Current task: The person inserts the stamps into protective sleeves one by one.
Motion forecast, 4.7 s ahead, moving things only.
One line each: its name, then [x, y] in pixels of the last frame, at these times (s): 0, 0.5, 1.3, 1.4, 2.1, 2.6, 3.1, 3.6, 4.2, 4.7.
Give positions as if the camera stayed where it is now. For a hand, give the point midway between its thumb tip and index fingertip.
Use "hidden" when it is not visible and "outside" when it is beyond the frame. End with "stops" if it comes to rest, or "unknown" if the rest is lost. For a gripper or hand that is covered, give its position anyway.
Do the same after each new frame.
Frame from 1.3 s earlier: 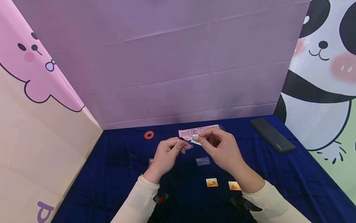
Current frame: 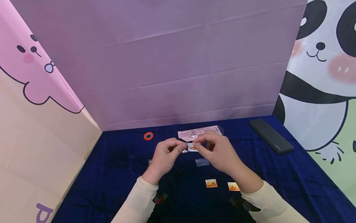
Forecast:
left hand: [193, 145] [194, 144] [190, 141] stops

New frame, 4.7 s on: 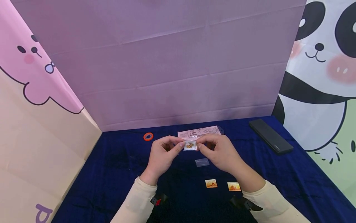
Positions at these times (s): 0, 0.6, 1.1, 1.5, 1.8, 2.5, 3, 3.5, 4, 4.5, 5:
white picture stamp: [190, 146] [190, 146] [190, 146] [189, 146] [188, 145] [183, 142] [182, 145] [181, 155] [181, 161] [180, 163] [179, 164]
clear plastic sleeve: [190, 146] [190, 146] [190, 146] [189, 146] [188, 145] [183, 142] [182, 145] [181, 155] [181, 161] [180, 163] [179, 164]
left hand: [190, 142] [191, 142] [190, 142] [190, 142] [190, 142] [186, 140] [184, 142] [185, 151] [184, 156] [183, 159] [183, 159]
right hand: [203, 144] [203, 144] [203, 144] [202, 144] [201, 144] [215, 153] [217, 170] [217, 177] [218, 180] [219, 182] [220, 182]

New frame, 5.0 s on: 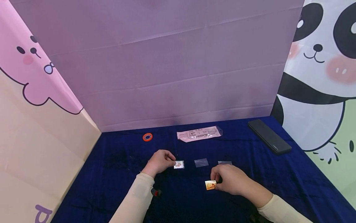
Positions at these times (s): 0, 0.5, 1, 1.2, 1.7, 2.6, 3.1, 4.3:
orange-yellow stamp: [211, 185] [213, 186] [218, 166] [222, 160] [235, 147] [239, 143] [238, 144] [230, 144]
clear plastic sleeve: [201, 162] [201, 162] [201, 162] [201, 162] [201, 162] [201, 162] [203, 163] [195, 149]
left hand: [182, 160] [183, 159] [190, 155] [195, 155] [207, 158] [209, 158] [209, 160] [201, 147]
right hand: [219, 183] [221, 181] [226, 164] [230, 158] [243, 145] [247, 142] [245, 143] [237, 143]

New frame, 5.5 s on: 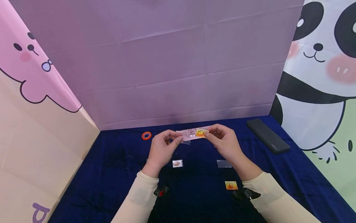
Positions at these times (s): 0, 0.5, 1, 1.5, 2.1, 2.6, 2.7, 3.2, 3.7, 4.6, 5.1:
orange-yellow stamp: [201, 133] [201, 135] [200, 136] [200, 136] [198, 139] [197, 140] stops
right hand: [211, 132] [211, 134] [210, 135] [210, 135] [208, 137] stops

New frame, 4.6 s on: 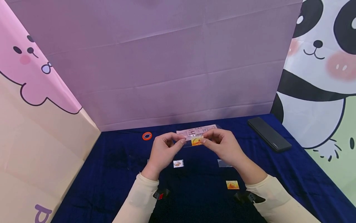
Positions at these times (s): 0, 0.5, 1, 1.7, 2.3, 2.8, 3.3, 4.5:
right hand: [208, 139] [208, 138] [207, 139] [207, 141] [207, 143] [206, 142] [206, 144] [214, 150]

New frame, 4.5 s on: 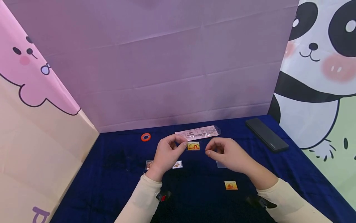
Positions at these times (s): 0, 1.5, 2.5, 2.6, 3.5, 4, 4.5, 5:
orange-yellow stamp: [194, 146] [198, 159] hidden hidden [197, 160] stops
clear plastic sleeve: [193, 146] [198, 159] hidden hidden [197, 160] stops
orange-yellow stamp: [231, 185] [230, 186] [245, 161] [247, 157] [251, 151] [249, 152] [241, 148] [217, 139]
clear plastic sleeve: [222, 165] [222, 165] [222, 165] [222, 165] [227, 166] [224, 156] [203, 144] [185, 137]
left hand: [193, 142] [200, 153] [219, 152] [223, 153] [232, 162] [228, 153] [209, 141] [191, 133]
right hand: [212, 150] [234, 181] [246, 161] [249, 157] [253, 150] [251, 150] [243, 145] [221, 137]

